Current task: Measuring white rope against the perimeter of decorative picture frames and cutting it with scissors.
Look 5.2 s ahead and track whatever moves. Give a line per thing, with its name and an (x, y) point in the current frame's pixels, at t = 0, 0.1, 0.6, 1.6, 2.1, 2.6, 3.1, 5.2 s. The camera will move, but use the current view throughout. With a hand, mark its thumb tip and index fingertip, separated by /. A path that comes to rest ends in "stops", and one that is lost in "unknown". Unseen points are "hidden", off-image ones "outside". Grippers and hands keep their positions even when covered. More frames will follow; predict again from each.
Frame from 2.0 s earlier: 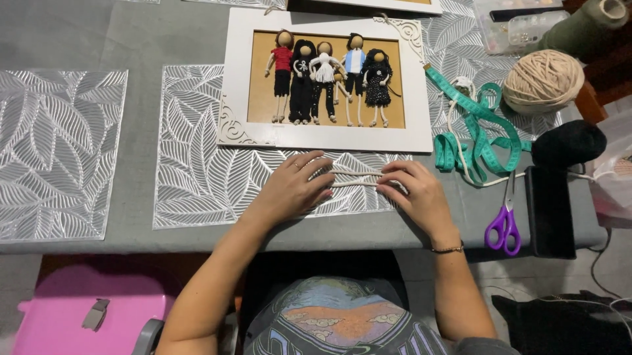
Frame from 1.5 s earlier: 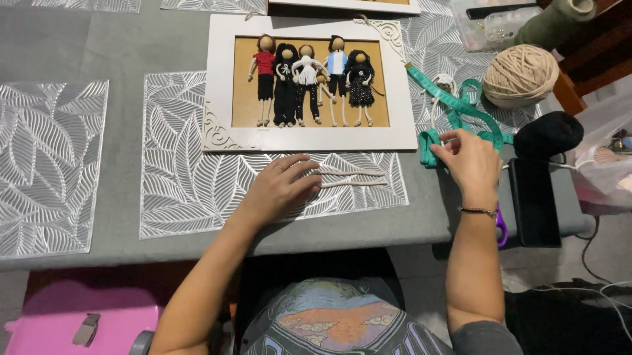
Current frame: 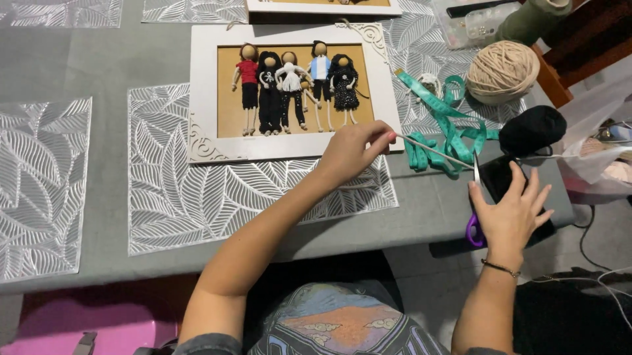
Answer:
long white rope: (439, 154) (442, 150) (437, 124) (435, 129) (456, 113) (397, 152) (402, 128) (372, 160)
purple-handled scissors: (476, 217) (476, 217) (476, 217) (500, 245) (471, 184) (468, 199) stops
black smartphone: (506, 187) (508, 188) (520, 198) (511, 205) stops
left hand: (395, 136)/(396, 142) (397, 126)/(399, 136) (374, 91)/(382, 103) (371, 98)/(375, 111) (373, 90)/(381, 104) (335, 146)/(338, 154) (307, 120)/(319, 127) (279, 156)/(276, 153)
right hand: (472, 186)/(509, 165) (477, 185)/(507, 167) (483, 177)/(495, 175) (493, 238)/(499, 223) (471, 176)/(472, 167) (386, 157)/(387, 142) (464, 130)/(461, 131) unknown

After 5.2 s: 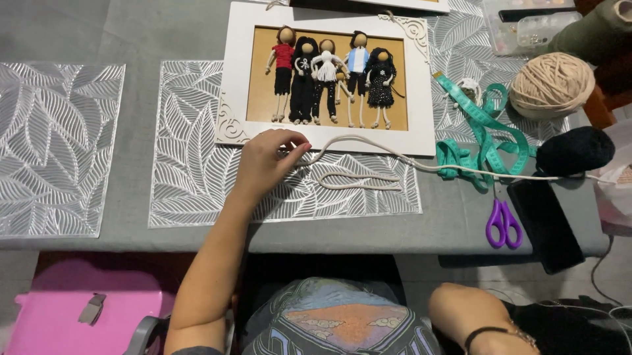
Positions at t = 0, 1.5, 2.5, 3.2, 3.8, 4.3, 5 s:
short folded white rope: (358, 181) (349, 117) (346, 121) (347, 121) (347, 122) (350, 139) (356, 158)
long white rope: (405, 160) (395, 152) (377, 144) (378, 144) (385, 154) stops
left hand: (308, 145)/(305, 141) (349, 133)/(361, 133) (317, 144)/(323, 146) (310, 139)/(314, 141) (305, 135)/(309, 139) (340, 136)/(341, 123) (336, 161)/(333, 148)

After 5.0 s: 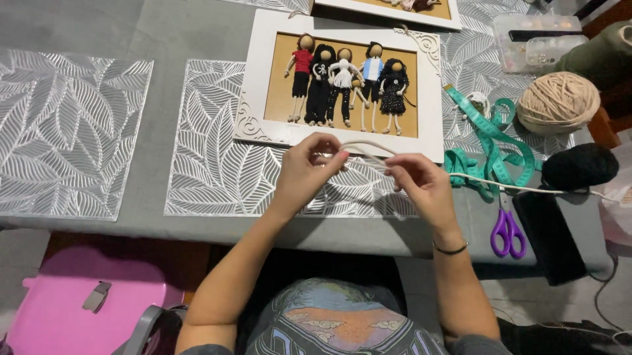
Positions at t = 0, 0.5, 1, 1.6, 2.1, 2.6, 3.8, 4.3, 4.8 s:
short folded white rope: (367, 158) (353, 188) (360, 185) (360, 185) (360, 185) (360, 185) (360, 185) hidden hidden
long white rope: (390, 152) (390, 152) (394, 160) (362, 153) (359, 145) (374, 121) (387, 100) (400, 202) (368, 190)
"Mi Familia" picture frame: (389, 8) (389, 8) (389, 8) (389, 8) (389, 8) (389, 8) outside (334, 117) (331, 113)
left hand: (349, 158)/(347, 146) (323, 188)/(317, 176) (293, 168)/(294, 159) (349, 143)/(352, 135) (362, 138)/(360, 126) (374, 86)/(376, 79) (382, 188)/(385, 187) (391, 221)/(386, 215) (366, 198)/(367, 205)
right hand: (390, 170)/(390, 155) (370, 188)/(370, 183) (328, 157)/(328, 154) (374, 161)/(373, 154) (362, 143)/(363, 127) (376, 85)/(381, 73) outside/(406, 2) (389, 131)/(382, 127) (392, 164)/(380, 156)

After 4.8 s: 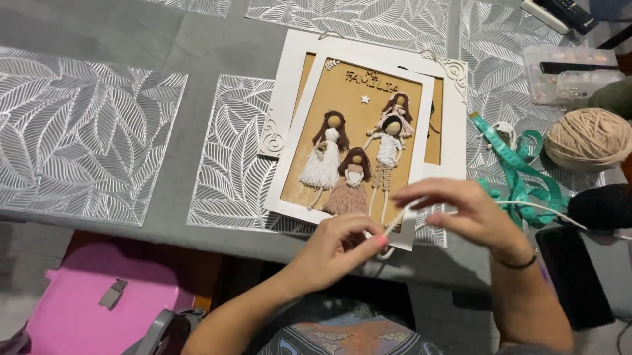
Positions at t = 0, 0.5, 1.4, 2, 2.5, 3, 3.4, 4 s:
long white rope: (391, 242) (370, 243) stops
left hand: (386, 241)/(386, 248) (356, 196)/(353, 191) (348, 198)/(345, 193) (348, 195)/(341, 190) (340, 187)/(336, 188) (351, 190)/(343, 193) stops
right hand: (414, 205)/(402, 196) (363, 175)/(358, 165) (363, 164)/(358, 167) (364, 164)/(359, 167) (363, 165)/(358, 167) (363, 164)/(359, 167) (363, 165)/(359, 166) (414, 161)/(414, 172)

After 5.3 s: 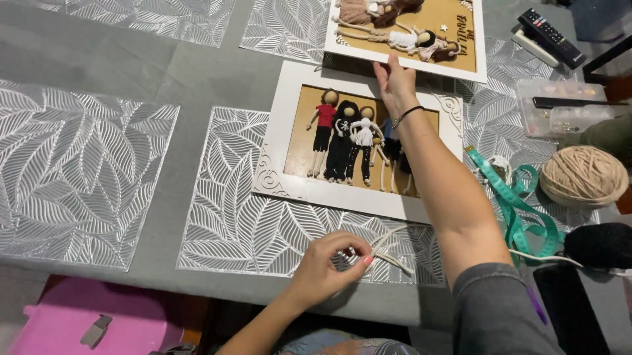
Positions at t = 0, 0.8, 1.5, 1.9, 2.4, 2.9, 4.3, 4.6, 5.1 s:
long white rope: (392, 232) (368, 215) (372, 222) (372, 224) (374, 224) (375, 225) (388, 234) (388, 246) (425, 246)
"Mi Familia" picture frame: (403, 22) (410, 94) stops
left hand: (369, 261)/(371, 259) (372, 206)/(371, 205) (370, 224)/(367, 217) (369, 224)/(366, 219) (371, 229)/(371, 222) (367, 227)/(366, 223) (368, 233)/(372, 229) (370, 239)/(373, 231) (379, 256)/(383, 249)
right hand: (393, 53)/(395, 59) (413, 160)/(370, 151) (369, 228)/(376, 203) (370, 225)/(370, 217) (369, 231)/(376, 217) (373, 231)/(379, 222) (396, 243)/(400, 227) (371, 250)/(374, 232) (395, 255)/(390, 257)

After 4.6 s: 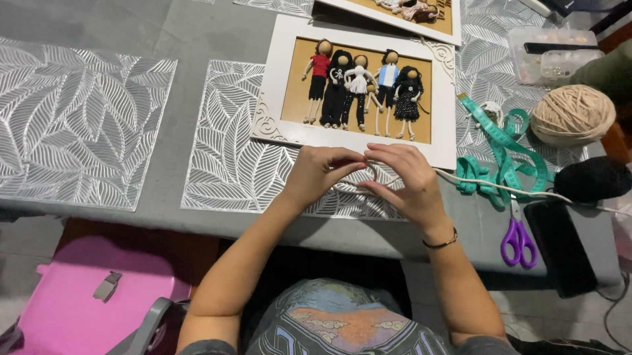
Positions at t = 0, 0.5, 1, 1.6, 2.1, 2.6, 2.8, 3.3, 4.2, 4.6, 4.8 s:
long white rope: (380, 170) (416, 169) (419, 167) (417, 167) (418, 167) (426, 167) (434, 168) (434, 169) (436, 169) (440, 170) (449, 174)
left hand: (363, 166)/(366, 159) (372, 184)/(376, 177) (335, 186)/(337, 180) (334, 185)/(336, 179) (337, 186)/(339, 183) (339, 184)/(339, 183) (338, 184)/(339, 183) (337, 185)/(340, 183) (339, 185)/(339, 185) (362, 187)/(363, 179) (373, 186)/(371, 180)
right hand: (363, 175)/(365, 153) (387, 179)/(382, 181) (360, 186)/(357, 184) (349, 187)/(345, 183) (364, 191)/(361, 177) (363, 195)/(362, 187) (356, 199)/(356, 187) (357, 197)/(360, 187) (364, 191)/(365, 186) (373, 185)/(374, 181) (382, 182)/(383, 180)

